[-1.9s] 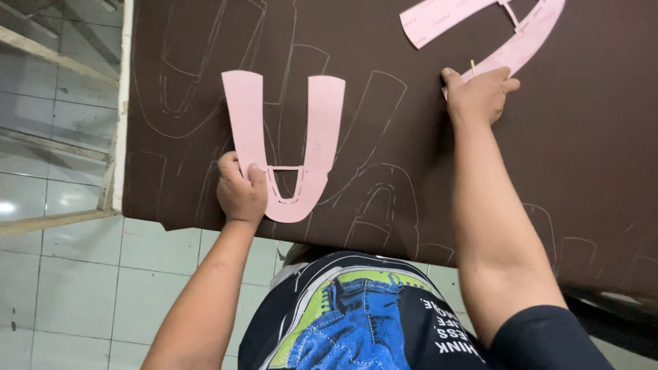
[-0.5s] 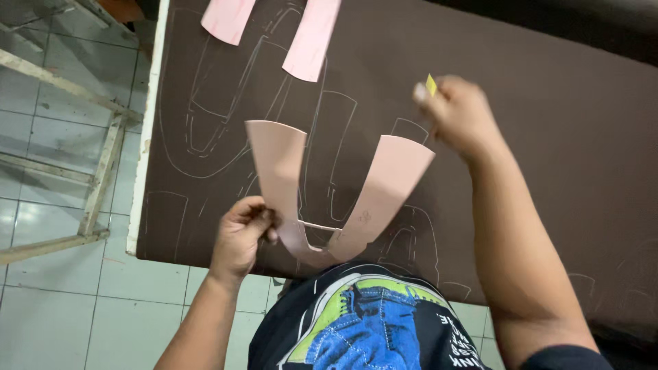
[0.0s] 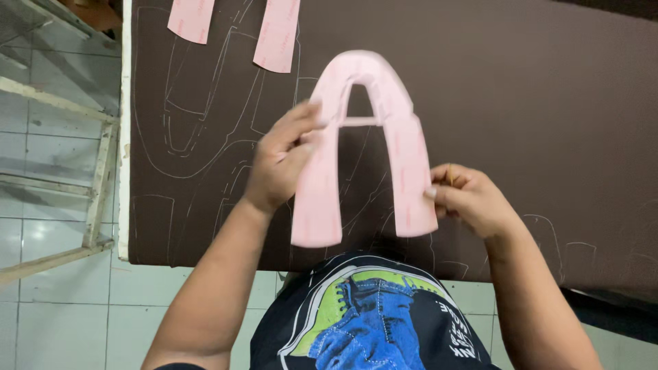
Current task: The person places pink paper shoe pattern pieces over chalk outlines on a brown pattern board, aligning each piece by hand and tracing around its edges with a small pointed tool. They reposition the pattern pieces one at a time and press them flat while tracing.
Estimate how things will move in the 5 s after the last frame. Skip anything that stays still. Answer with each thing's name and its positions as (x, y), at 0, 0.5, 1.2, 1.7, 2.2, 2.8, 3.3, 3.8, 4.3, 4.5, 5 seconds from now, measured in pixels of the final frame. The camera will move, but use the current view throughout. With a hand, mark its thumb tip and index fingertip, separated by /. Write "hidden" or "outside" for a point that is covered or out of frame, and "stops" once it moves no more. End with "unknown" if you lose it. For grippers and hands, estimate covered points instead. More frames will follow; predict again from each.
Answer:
pink U-shaped shoe pattern: (403, 144) (421, 115) (424, 118) stops
thin yellow tracing pen: (429, 113) (443, 150) (451, 157) (446, 156) stops
left hand: (305, 147)/(318, 130) (319, 169)/(322, 144) (316, 168)/(321, 148) (315, 165)/(321, 149) (319, 163)/(322, 149) (303, 162)/(317, 151) (319, 163)/(318, 153) stops
right hand: (432, 188)/(425, 183) (427, 159)/(432, 151) (430, 161)/(434, 156) (429, 161)/(434, 160) stops

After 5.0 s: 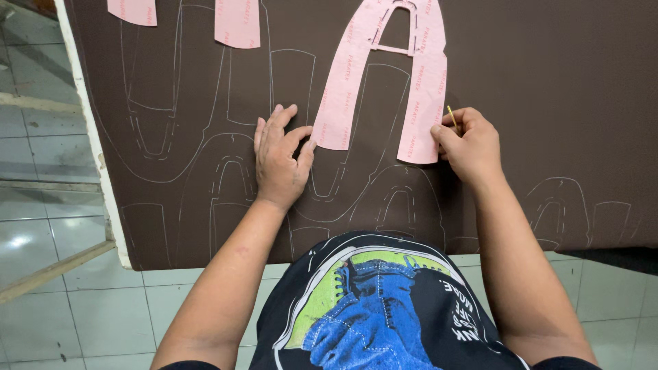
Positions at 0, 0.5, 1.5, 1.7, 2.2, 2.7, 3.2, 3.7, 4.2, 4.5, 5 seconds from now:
pink U-shaped shoe pattern: (428, 78) (427, 78) (426, 78) (426, 77) (427, 78) (426, 79) (425, 78) (428, 76) (441, 71) (445, 72) (437, 83)
thin yellow tracing pen: (452, 118) (449, 119) (453, 121) (452, 120) (452, 120) (450, 120) (449, 120) (458, 98) hidden hidden hidden
left hand: (314, 142)/(310, 131) (299, 141)/(308, 131) (310, 142)/(308, 133) (310, 142)/(309, 134) (311, 143)/(309, 134) (310, 143)/(308, 133) (337, 144)/(333, 129) (410, 153)/(380, 97) (419, 176)/(404, 125) (424, 173)/(410, 122) (421, 154)/(428, 104)
right hand: (436, 128)/(443, 124) (433, 128)/(441, 126) (433, 128)/(439, 126) (434, 129)/(440, 127) (434, 129)/(441, 128) (433, 129)/(440, 129) (432, 129)/(439, 128) (442, 102)/(449, 101) (323, 123)/(325, 122) (324, 131)/(325, 126) outside

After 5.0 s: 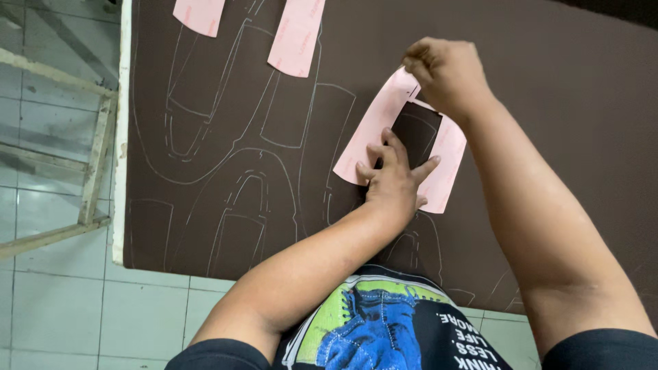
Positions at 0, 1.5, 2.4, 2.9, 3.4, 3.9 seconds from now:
thin yellow tracing pen: hidden (453, 220) (421, 187) (437, 167) (444, 116) (444, 107)
left hand: (424, 199)/(438, 155) (410, 189)/(422, 149) (385, 171)/(421, 149) (400, 195)/(401, 136) (409, 202)/(433, 151) (410, 201)/(429, 158)
right hand: (403, 51)/(403, 46) (448, 220)/(449, 215) (416, 190)/(418, 188) (427, 167)/(430, 166) (444, 111)/(447, 110) (447, 97)/(450, 99)

